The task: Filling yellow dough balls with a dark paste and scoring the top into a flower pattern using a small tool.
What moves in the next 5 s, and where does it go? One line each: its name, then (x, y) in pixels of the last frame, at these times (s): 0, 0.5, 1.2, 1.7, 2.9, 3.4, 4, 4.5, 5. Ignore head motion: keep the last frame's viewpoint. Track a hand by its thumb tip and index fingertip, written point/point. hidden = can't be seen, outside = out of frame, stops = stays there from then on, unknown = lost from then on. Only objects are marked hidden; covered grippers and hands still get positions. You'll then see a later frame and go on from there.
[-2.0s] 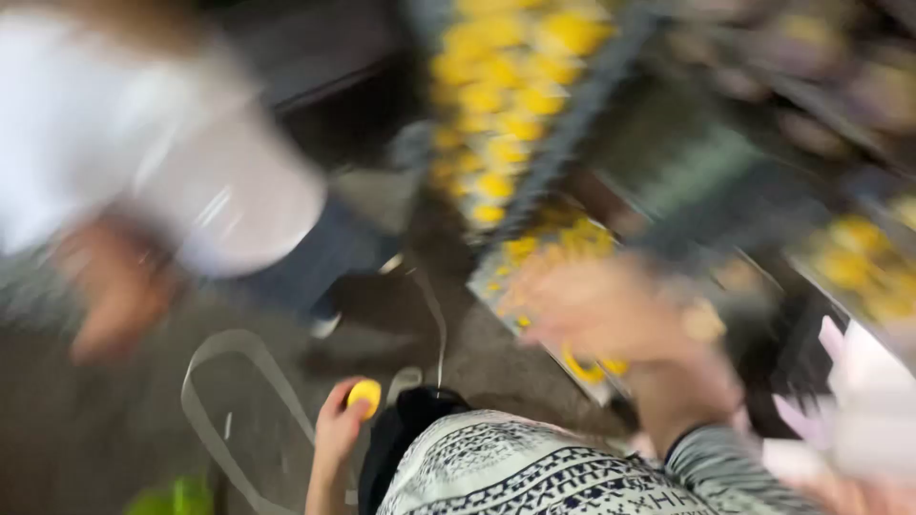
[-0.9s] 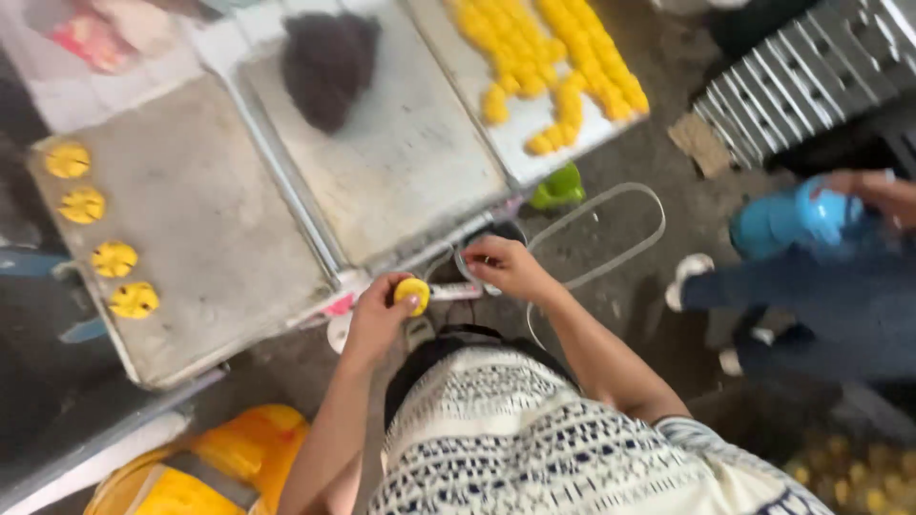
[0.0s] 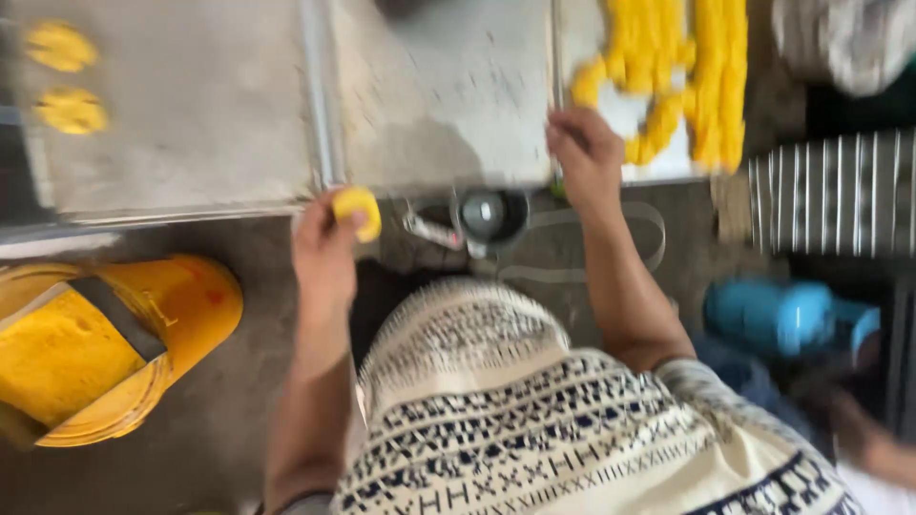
yellow dough ball: (356, 213) (431, 123) (426, 114) (429, 113) (392, 187) (316, 186) (290, 192) (298, 198) (337, 183)
left hand: (362, 212)/(343, 189) (429, 126)/(424, 99) (426, 106)/(416, 87) (428, 106)/(416, 86) (395, 187)/(379, 169) (313, 186)/(292, 168) (288, 192)/(265, 176) (295, 199)/(274, 182) (339, 181)/(319, 163)
right hand: (550, 133)/(552, 117) (517, 186)/(512, 161) (492, 177)/(495, 147) (494, 167)/(494, 153) (452, 199)/(447, 181) (412, 204)/(393, 189) (384, 196)/(377, 178) (412, 178)/(411, 173) (477, 189)/(478, 187)

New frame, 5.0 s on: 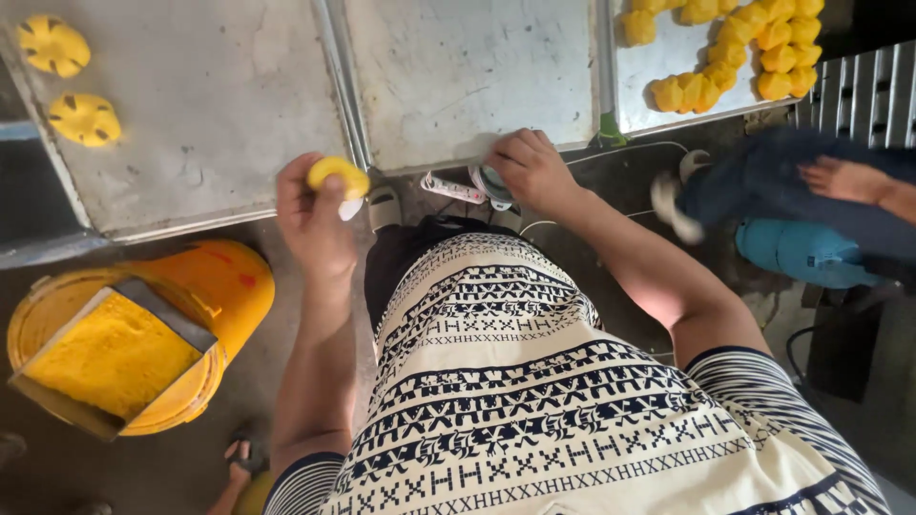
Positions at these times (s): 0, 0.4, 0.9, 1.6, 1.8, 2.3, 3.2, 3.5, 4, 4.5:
yellow dough ball: (338, 179) (438, 88) (443, 94) (442, 83) (454, 94) (457, 82) (474, 91) (490, 118) (490, 109) (510, 120)
small metal scoring blade: hidden hidden hidden (565, 84) (519, 86) (500, 94) (499, 106) (494, 109) (530, 119) (503, 117)
left hand: (339, 177)/(315, 159) (439, 84)/(421, 68) (449, 108)/(441, 87) (454, 93)/(428, 41) (463, 99)/(445, 62) (465, 92)/(442, 58) (479, 94)/(446, 46) (505, 134)/(496, 90) (500, 111)/(487, 74) (520, 135)/(518, 90)
right hand: (489, 166)/(488, 162) (537, 139)/(531, 125) (562, 134)/(566, 129) (566, 106)/(570, 93) (524, 109)/(532, 92) (504, 123)/(516, 99) (508, 105)/(505, 100) (517, 101)/(514, 99) (555, 115)/(557, 110) (537, 106)/(534, 100)

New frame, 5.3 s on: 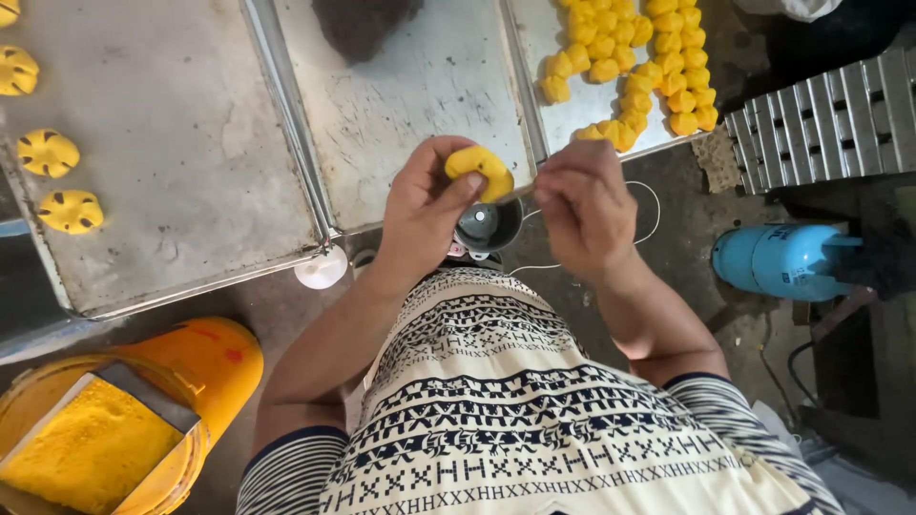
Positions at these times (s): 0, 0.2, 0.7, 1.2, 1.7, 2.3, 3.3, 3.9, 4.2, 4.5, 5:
yellow dough ball: (478, 172) (488, 177) (519, 177) (539, 193) (552, 192) (568, 206) (572, 199) (585, 182) (414, 203) (128, 233) (116, 314)
small metal scoring blade: (518, 190) (504, 188) (527, 206) (569, 204) (559, 205) (564, 211) (576, 207) (587, 177) (544, 190) (501, 200) (448, 195)
left hand: (484, 178)/(475, 146) (481, 187)/(470, 151) (507, 192)/(501, 165) (524, 213)/(522, 184) (529, 203)/(515, 174) (546, 221)/(546, 183) (526, 214)/(518, 188) (507, 182)/(525, 155) (434, 218)/(432, 181) (182, 215)/(176, 194) (187, 293)/(178, 278)
right hand: (538, 186)/(537, 180) (529, 182)/(529, 174) (541, 211)/(540, 201) (588, 202)/(588, 193) (570, 201)/(569, 196) (575, 202)/(570, 201) (594, 207)/(589, 205) (589, 196)/(597, 192) (562, 212)/(568, 203) (526, 215)/(523, 205) (484, 207)/(482, 197)

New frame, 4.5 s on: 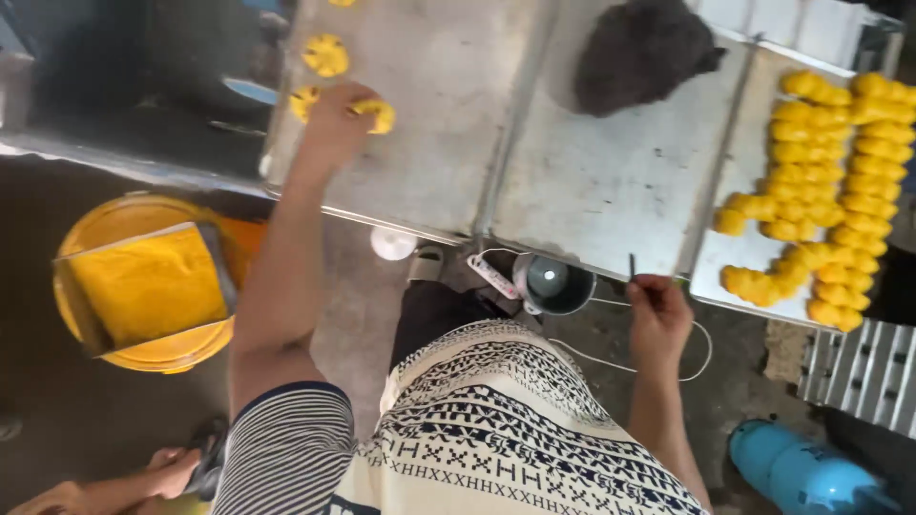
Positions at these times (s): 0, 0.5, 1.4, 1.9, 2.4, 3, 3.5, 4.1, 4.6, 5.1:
yellow dough ball: (374, 116) (313, 171) (312, 171) (285, 173) stops
yellow dough ball: (730, 222) (730, 222) (730, 222) (730, 222) (730, 222) (665, 267) (509, 188) (493, 203) (632, 228) (627, 238)
small metal scoring blade: (633, 267) (599, 239) (587, 237) (614, 247) (594, 250) (565, 255) stops
left hand: (368, 120)/(374, 101) (327, 182)/(327, 166) (329, 182)/(330, 172) (317, 106)/(324, 90) (637, 249)/(655, 237) (653, 261)/(650, 256) (507, 209)/(516, 190) (485, 210)/(492, 189) (618, 218)/(628, 205) (625, 247)/(629, 221)
right hand: (634, 292)/(638, 282) (605, 263)/(609, 254) (589, 259)/(594, 254) (611, 272)/(619, 269) (586, 276)/(593, 268) (638, 302)/(663, 274) (610, 142)/(642, 114) (639, 98)/(657, 79) (618, 238)/(645, 227) (621, 247)/(634, 241)

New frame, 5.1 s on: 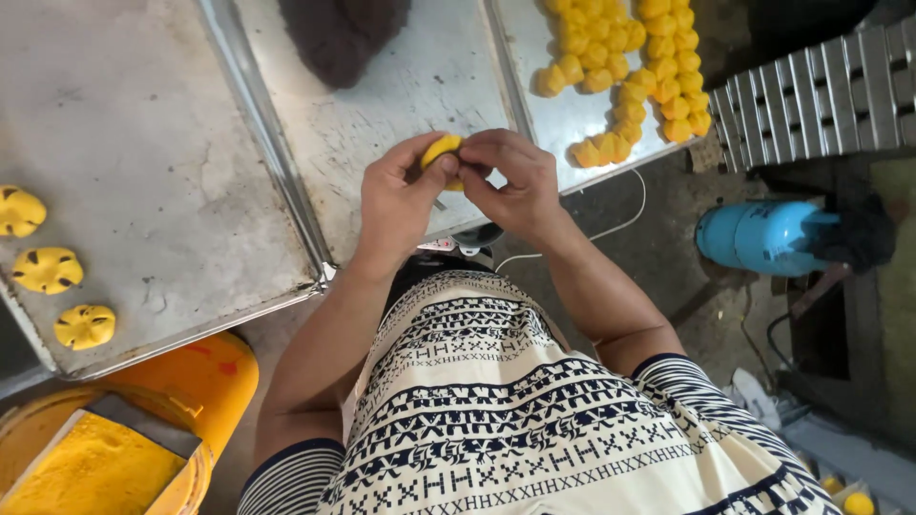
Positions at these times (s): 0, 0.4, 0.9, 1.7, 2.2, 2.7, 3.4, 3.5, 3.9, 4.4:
yellow dough ball: (445, 159) (350, 171) (430, 153) (445, 163) (446, 145) (443, 144) (445, 145) (449, 143) (431, 144) (424, 144)
small lump of dark paste: (454, 162) (354, 170) (434, 159) hidden hidden hidden hidden hidden hidden hidden
left hand: (461, 162)/(450, 137) (344, 179)/(338, 150) (429, 160)/(424, 133) (436, 172)/(441, 153) (433, 153)/(442, 135) (434, 164)/(437, 153) (440, 152)/(441, 147) (430, 149)/(438, 145) (418, 145)/(424, 140) (450, 197)/(432, 146)
right hand: (456, 166)/(459, 154) (383, 8)/outside (434, 165)/(441, 139) (444, 171)/(450, 155) (448, 150)/(443, 140) (454, 161)/(450, 109) (447, 153)/(442, 146) (448, 149)/(441, 141) (485, 170)/(477, 149) (441, 256)/(431, 215)

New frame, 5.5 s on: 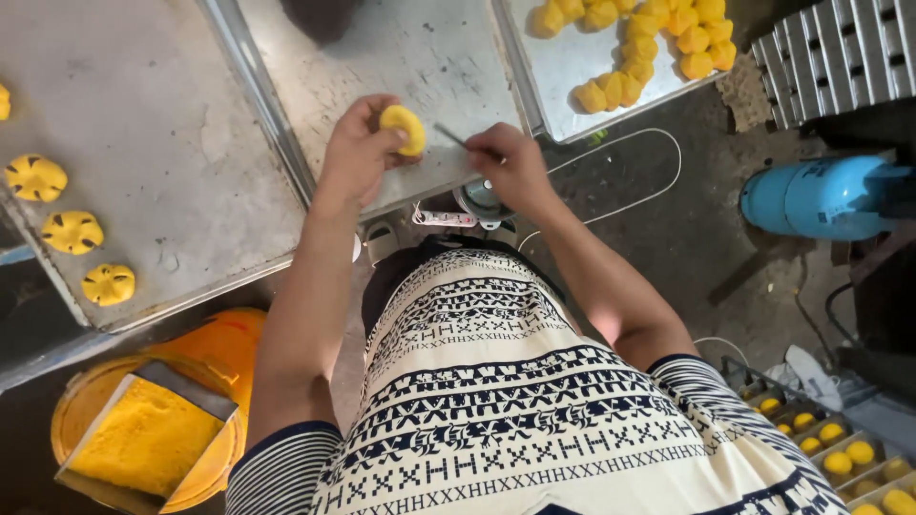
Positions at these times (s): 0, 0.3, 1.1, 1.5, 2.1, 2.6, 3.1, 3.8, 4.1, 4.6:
yellow dough ball: (402, 130) (426, 147) (418, 163) (420, 163) (423, 158) (429, 153) (439, 155) (445, 151) (455, 168) (451, 168)
small metal scoring blade: (452, 137) (458, 117) (424, 157) (420, 153) (418, 146) (438, 141) (450, 165) (453, 172) (454, 171) (470, 181)
left hand: (401, 135)/(397, 102) (432, 150)/(413, 123) (418, 158)/(401, 137) (414, 162)/(402, 139) (432, 154)/(415, 136) (439, 161)/(420, 129) (449, 154)/(429, 122) (445, 154)/(438, 137) (457, 174)/(443, 137) (448, 174)/(437, 148)
right hand: (475, 161)/(469, 149) (464, 150)/(468, 134) (442, 178)/(438, 161) (443, 183)/(452, 144) (442, 166)/(437, 153) (453, 165)/(456, 150) (465, 164)/(458, 161) (466, 168)/(459, 161) (474, 160)/(465, 155) (493, 176)/(486, 164)

